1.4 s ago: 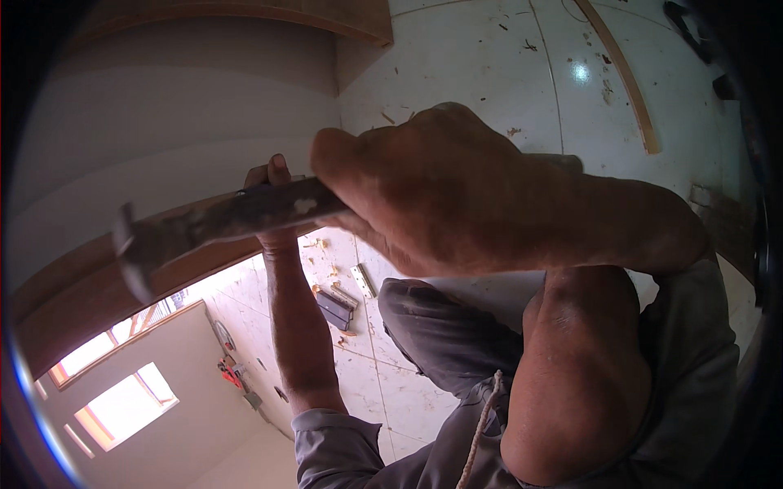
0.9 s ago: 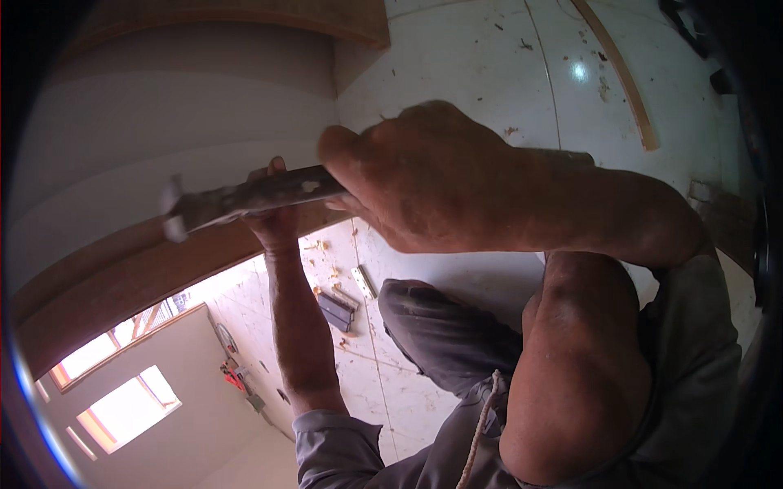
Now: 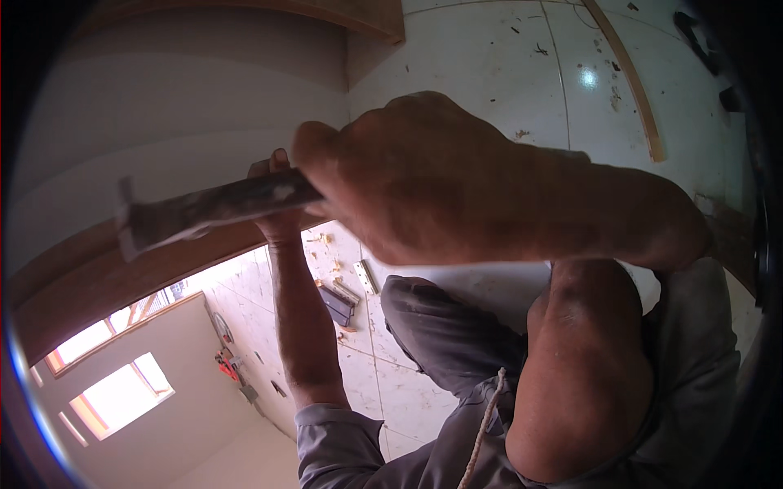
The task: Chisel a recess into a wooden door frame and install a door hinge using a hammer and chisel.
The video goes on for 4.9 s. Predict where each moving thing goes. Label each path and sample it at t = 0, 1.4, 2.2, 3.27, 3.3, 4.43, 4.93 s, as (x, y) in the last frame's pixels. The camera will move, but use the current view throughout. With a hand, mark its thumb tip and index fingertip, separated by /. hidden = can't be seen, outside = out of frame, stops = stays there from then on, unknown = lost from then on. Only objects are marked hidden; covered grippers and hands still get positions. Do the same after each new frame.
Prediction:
claw hammer with wooden handle: (275, 193) (265, 183) (330, 169) (308, 168) (314, 163) (310, 174) (290, 162)
left hand: (273, 171)/(272, 174) (285, 172)/(276, 167) (285, 173)/(272, 155) (294, 163)/(278, 158) (294, 160)/(280, 157) (279, 164)/(280, 163) (287, 169)/(267, 161)
right hand: (340, 201)/(353, 166) (324, 192)/(340, 159) (375, 181)/(391, 158) (345, 180)/(366, 154) (349, 179)/(373, 152) (361, 184)/(365, 160) (344, 170)/(346, 147)

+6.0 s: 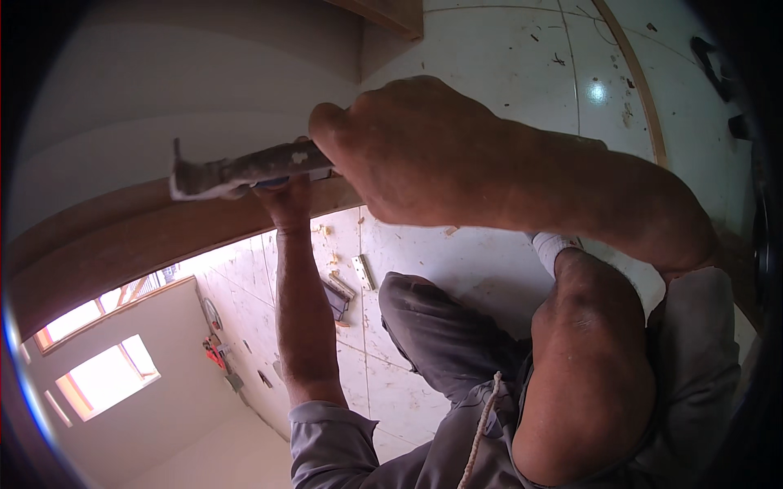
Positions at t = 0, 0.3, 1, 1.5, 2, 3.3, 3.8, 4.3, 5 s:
claw hammer with wooden handle: (291, 159) (280, 165) (294, 160) (448, 106) (507, 180) (458, 146) stops
wide chisel with blue handle: (273, 183) (273, 183) (275, 181) (320, 171) (429, 167) (393, 274) (394, 275) (393, 273) (407, 267)
left hand: (299, 157)/(275, 150) (301, 161)/(273, 148) (304, 154)/(275, 145) (344, 141)/(339, 147) (447, 147)/(435, 157) (372, 263)/(390, 264) (374, 262)/(392, 264) (374, 260)/(391, 262) (422, 240)/(421, 243)
right hand: (362, 157)/(356, 139) (365, 158)/(357, 139) (367, 161)/(363, 140) (459, 133)/(480, 126) (513, 196)/(522, 183) (341, 169)/(352, 175) (353, 166)/(359, 170) (348, 159)/(358, 162) (420, 216)/(459, 238)

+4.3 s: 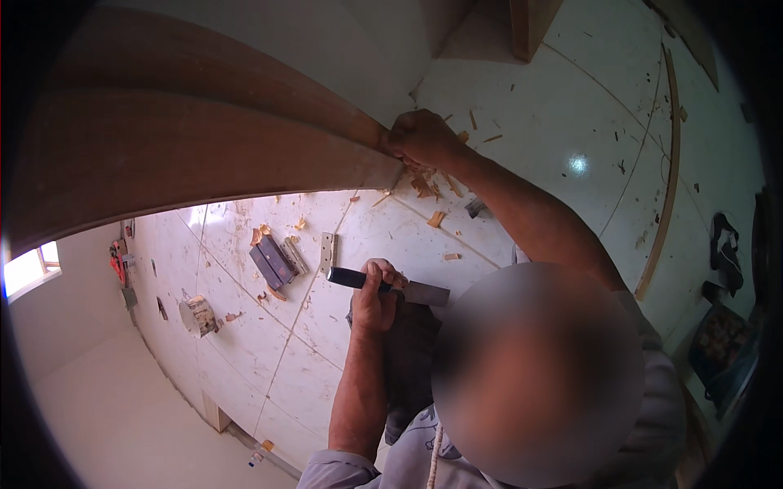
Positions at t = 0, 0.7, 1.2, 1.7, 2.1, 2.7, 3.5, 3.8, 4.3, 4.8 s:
wide chisel with blue handle: (387, 286) (423, 298) (455, 223) (451, 204) stops
left hand: (371, 264)/(387, 272) (452, 278)/(448, 280) (464, 282)/(434, 245) (458, 232)/(480, 235) (476, 229)/(498, 240) (455, 218)/(483, 223) (458, 211)/(500, 221) (457, 211)/(498, 218) (458, 213)/(491, 201) (458, 211)/(491, 198)
right hand: (391, 138)/(398, 146) (449, 244)/(468, 279) (426, 199)/(434, 200) (422, 178)/(428, 183) (424, 175)/(429, 183) (438, 176)/(439, 178) (412, 172)/(421, 184) stops

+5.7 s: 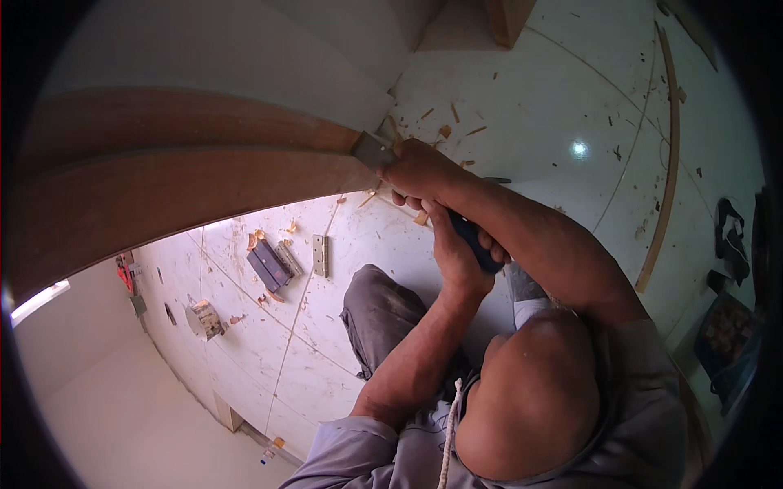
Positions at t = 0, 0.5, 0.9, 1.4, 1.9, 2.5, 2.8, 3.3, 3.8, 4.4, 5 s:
claw hammer with wooden handle: (497, 181) (497, 181) (514, 231) (547, 239) (606, 261) (612, 211) (609, 208) (612, 233) (606, 241) (568, 262) (606, 235)
wide chisel with blue handle: (431, 200) (434, 199) (434, 197) (434, 194) (436, 194) (438, 192) (437, 191) (437, 189) (437, 185) stops
left hand: (423, 201)/(478, 216) (422, 189)/(463, 200) (409, 177)/(445, 187) (399, 163)/(433, 174) (403, 163)/(436, 174) (402, 161)/(437, 172) (407, 161)/(440, 172) (409, 162)/(441, 173) (406, 157)/(441, 167) (412, 154)/(446, 163) (410, 151)/(444, 158)
right hand: (379, 169)/(391, 181) (439, 142)/(448, 161) (514, 250)/(525, 233) (547, 258)/(554, 240) (587, 280)/(588, 272) (590, 229)/(595, 229) (591, 229)/(593, 230) (593, 249)/(594, 246) (587, 250)/(589, 248) (544, 279)/(541, 270) (587, 254)/(590, 251)

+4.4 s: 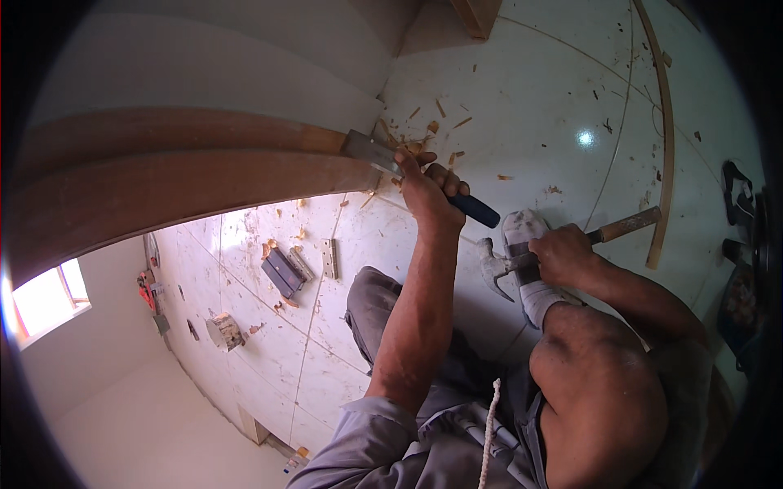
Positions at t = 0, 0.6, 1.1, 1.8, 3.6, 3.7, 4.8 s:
claw hammer with wooden handle: (569, 244) (602, 210) (605, 192) (556, 256) (540, 203) stops
wide chisel with blue handle: (422, 180) (423, 175) (427, 175) (426, 209) (422, 259) (423, 258) (418, 249)
left hand: (393, 151)/(428, 157) (391, 148)/(426, 152) (395, 147)/(429, 151) (432, 183)/(449, 205) (432, 237)/(437, 260) (432, 236)/(438, 260) (418, 231)/(439, 254)
right hand: (545, 264)/(542, 255) (584, 231)/(586, 228) (594, 213)/(595, 210) (532, 270)/(540, 254) (348, 161)/(347, 156) (348, 160)/(346, 153) (407, 180)/(408, 175)

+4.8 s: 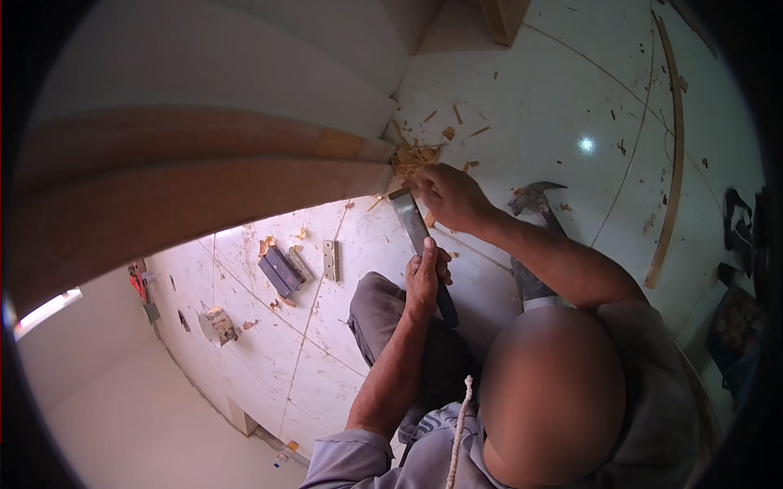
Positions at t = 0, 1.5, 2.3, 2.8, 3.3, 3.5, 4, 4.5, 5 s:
claw hammer with wooden handle: (552, 222) (551, 221) (555, 235) (556, 234) (559, 242) (560, 242) (559, 241) (560, 236) (571, 190)
wide chisel with blue handle: (427, 257) (361, 85) (357, 34) (379, 27) (370, 24) (378, 28) (376, 36) (385, 43) (367, 44)
left hand: (429, 239)/(447, 262) (411, 64)/(406, 79) outside/(383, 21) outside/(396, 24) outside/(397, 3) outside/(404, 4) outside outside/(411, 15) (440, 16)/(395, 29)
right hand: (422, 187)/(423, 182) (550, 247)/(557, 229) (564, 248)/(567, 228) (562, 248)/(567, 227) (562, 253)/(564, 239) (562, 253)/(562, 239) (562, 250)/(563, 235) (558, 246)/(565, 248) (564, 212)/(575, 215)

